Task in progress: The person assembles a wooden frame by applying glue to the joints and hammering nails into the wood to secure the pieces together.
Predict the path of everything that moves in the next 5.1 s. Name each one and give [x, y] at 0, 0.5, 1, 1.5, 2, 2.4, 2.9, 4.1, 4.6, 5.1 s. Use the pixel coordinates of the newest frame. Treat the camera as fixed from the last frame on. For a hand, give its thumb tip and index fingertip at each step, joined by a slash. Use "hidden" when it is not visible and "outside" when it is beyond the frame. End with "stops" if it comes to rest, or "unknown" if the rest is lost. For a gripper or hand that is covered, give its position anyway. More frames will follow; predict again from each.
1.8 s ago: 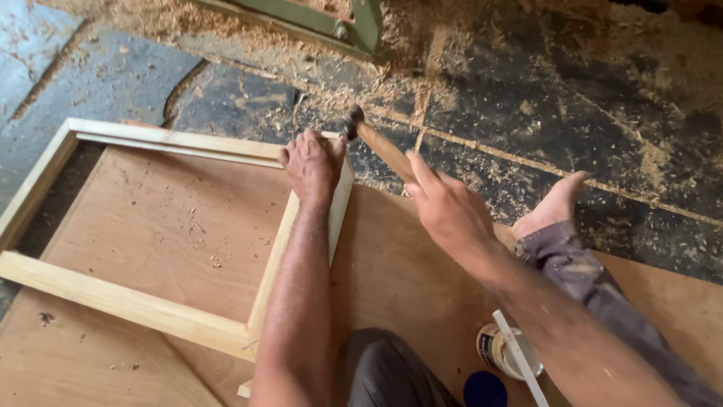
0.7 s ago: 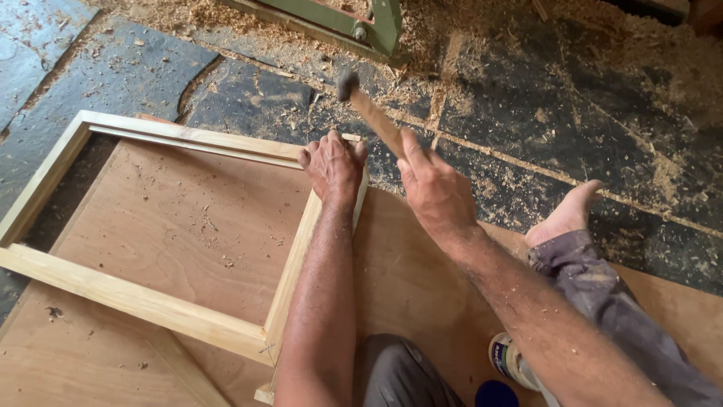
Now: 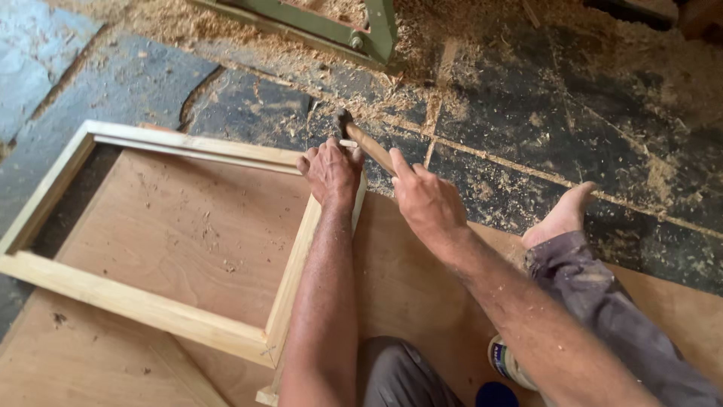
ball-peen hammer with wooden handle: [381, 156] [386, 163] [428, 385] [447, 370] [422, 306] [452, 379] [452, 379] [422, 327] [450, 298] [491, 369]
wooden frame with white side panel: [208, 237] [209, 235] [220, 241] [242, 373] outside outside outside outside stops
left hand: [359, 151]/[339, 153] [360, 150]/[338, 149] [359, 155]/[338, 164] [222, 348]/[203, 343] outside outside outside outside outside outside
right hand: [399, 180]/[401, 151] [399, 182]/[401, 152] [615, 190]/[613, 197] [503, 264]/[502, 252] [425, 318]/[430, 302] [321, 382]/[297, 275] [327, 366]/[315, 285] [435, 348]/[434, 325] [446, 330]/[452, 315] [481, 398]/[484, 350]

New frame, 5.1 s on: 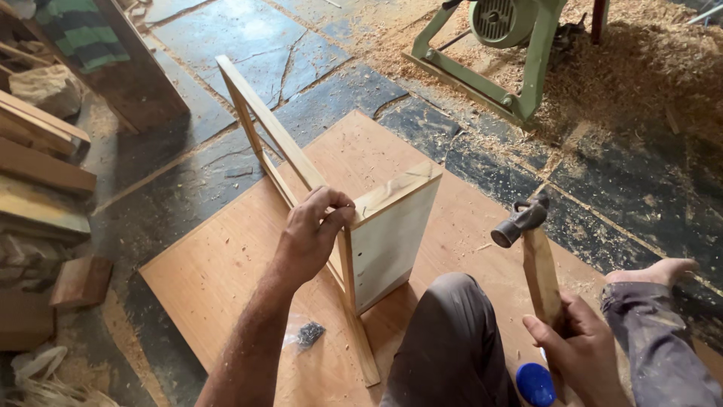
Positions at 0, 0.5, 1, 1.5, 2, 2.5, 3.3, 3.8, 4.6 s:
ball-peen hammer with wooden handle: [543, 288] [515, 247] [452, 218] [443, 229] [455, 218] [458, 217] [437, 227] [439, 239] [446, 218]
wooden frame with white side panel: [350, 226] [338, 230] [327, 226] [322, 230] [319, 231] [317, 219] [321, 219] stops
left hand: [350, 208]/[347, 207] [354, 210]/[353, 208] [353, 210]/[351, 210] [355, 213]/[355, 212] [358, 213]/[356, 215] [375, 231]/[340, 196] stops
right hand: [529, 320]/[542, 295] [518, 285]/[535, 233] [481, 257]/[468, 198] [482, 264]/[465, 209] [491, 263]/[479, 212] [487, 260]/[488, 201] [470, 263]/[462, 206] [476, 270]/[464, 217] [467, 268]/[473, 212]

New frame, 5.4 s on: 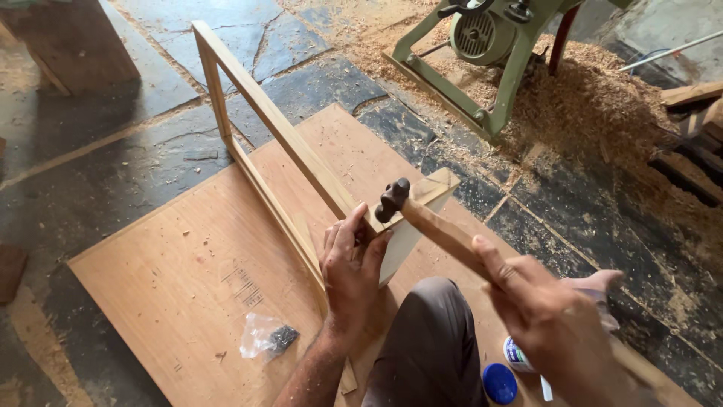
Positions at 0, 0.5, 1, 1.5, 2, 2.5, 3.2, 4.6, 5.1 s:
ball-peen hammer with wooden handle: [472, 254] [528, 223] [464, 264] [468, 252] [467, 257] [463, 289] [469, 274] [476, 253] [499, 236]
left hand: [384, 234]/[362, 206] [385, 236]/[358, 204] [387, 238]/[342, 202] [386, 243]/[343, 207] [374, 242]/[341, 207] [390, 231]/[382, 211] [390, 227]/[384, 220] [390, 242]/[358, 205] [388, 244]/[354, 206]
right hand: [492, 285]/[487, 238] [514, 277]/[530, 238] [478, 294]/[480, 242] [473, 291]/[480, 235] [477, 297]/[494, 245] [451, 327]/[471, 281] [462, 303]/[485, 252] [486, 287]/[493, 243] [492, 284]/[508, 224]

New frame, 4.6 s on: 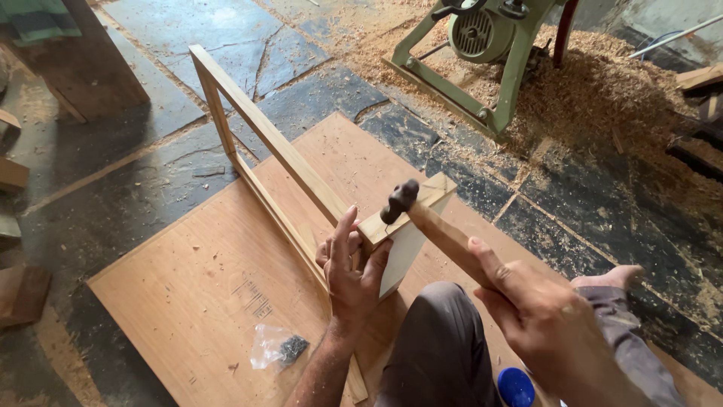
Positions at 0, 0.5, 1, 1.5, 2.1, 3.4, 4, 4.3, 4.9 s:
ball-peen hammer with wooden handle: [469, 258] [488, 240] [468, 257] [459, 263] [459, 273] [468, 339] [476, 340] stops
wooden frame with white side panel: [337, 232] [334, 233] [337, 237] [336, 239] [340, 244] [355, 241] stops
small clear plastic bag of nails: [279, 347] [279, 347] [279, 347] [279, 347] [279, 347] [279, 347] [293, 345] [303, 346] [295, 355]
left hand: [387, 249]/[353, 215] [385, 252]/[349, 216] [386, 251]/[352, 215] [383, 255]/[343, 215] [385, 261]/[353, 222] [259, 395]/outside [254, 351]/[240, 358] [261, 358]/[267, 353] [263, 360]/[254, 362]
right hand: [481, 292]/[485, 247] [484, 288]/[497, 228] [479, 296]/[482, 242] [472, 298]/[471, 240] [472, 309]/[475, 253] [471, 354]/[472, 336] [488, 370]/[485, 339] stops

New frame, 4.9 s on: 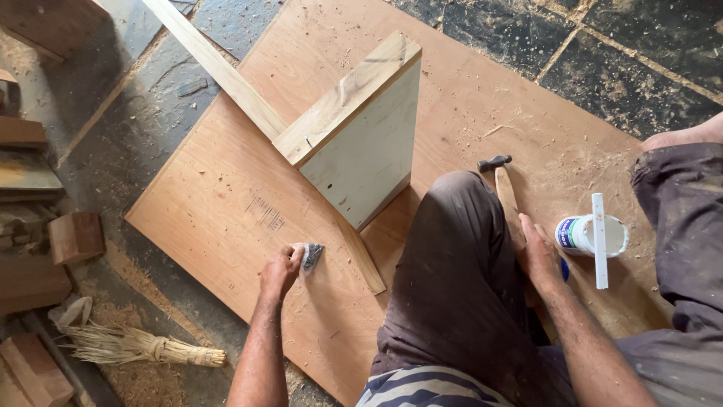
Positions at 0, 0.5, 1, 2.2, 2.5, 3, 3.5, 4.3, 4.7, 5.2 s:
ball-peen hammer with wooden handle: [512, 215] [511, 214] [514, 218] [521, 211] [521, 207] [550, 184] [630, 152] [568, 53] [560, 12] [515, 73]
small clear plastic bag of nails: [308, 256] [316, 258] [313, 264] [309, 270] stops
left hand: [298, 253]/[293, 254] [316, 263]/[309, 255] [304, 261]/[304, 262] [338, 340]/[334, 339] [339, 328]/[335, 321] [305, 211]/[306, 203] [361, 50]/[361, 44] [371, 73]/[368, 69] stops
right hand: [527, 241]/[523, 214] [526, 242]/[523, 213] [523, 243]/[523, 215] [526, 235]/[531, 212] [523, 234]/[534, 200] [537, 205]/[548, 198] [595, 189]/[627, 133] [562, 114]/outside [554, 87]/outside [536, 119]/[516, 31]

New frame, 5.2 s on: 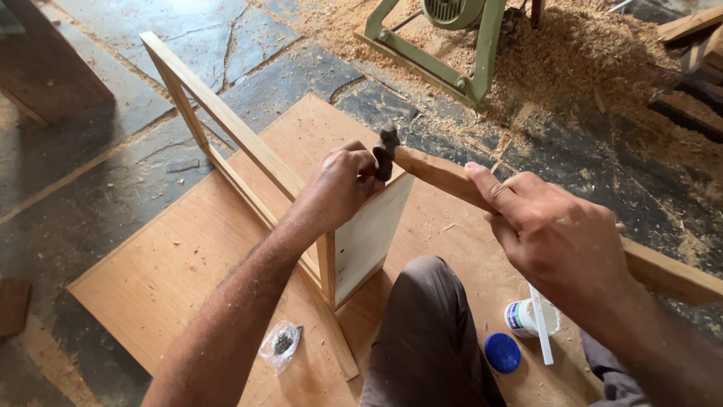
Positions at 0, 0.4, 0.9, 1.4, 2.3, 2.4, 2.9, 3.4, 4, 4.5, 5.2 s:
ball-peen hammer with wooden handle: [474, 190] [493, 169] [495, 153] [496, 162] [501, 181] [524, 162] [456, 184] [460, 129] [473, 198] [550, 232] [512, 208]
wooden frame with white side panel: [316, 217] [318, 218] [320, 218] [318, 216] [324, 219] [325, 216] [319, 215] [321, 215] [316, 217] [316, 194] [324, 196]
left hand: [381, 181]/[375, 180] [372, 212]/[347, 181] [372, 209]/[352, 185] [371, 209]/[350, 187] [373, 214]/[352, 189] [374, 212]/[354, 187] [375, 212]/[352, 194] [375, 214]/[352, 190] [372, 217]/[352, 193] [383, 171]/[365, 159] [383, 192]/[361, 171]
right hand: [487, 217]/[474, 169] [496, 201]/[499, 141] [507, 184]/[517, 152] [514, 196]/[510, 152] [506, 203]/[492, 160] [532, 190]/[535, 139] [485, 197]/[429, 170] [468, 139]/[423, 121] [479, 233]/[482, 182] [536, 263]/[554, 216] [503, 231]/[512, 183]

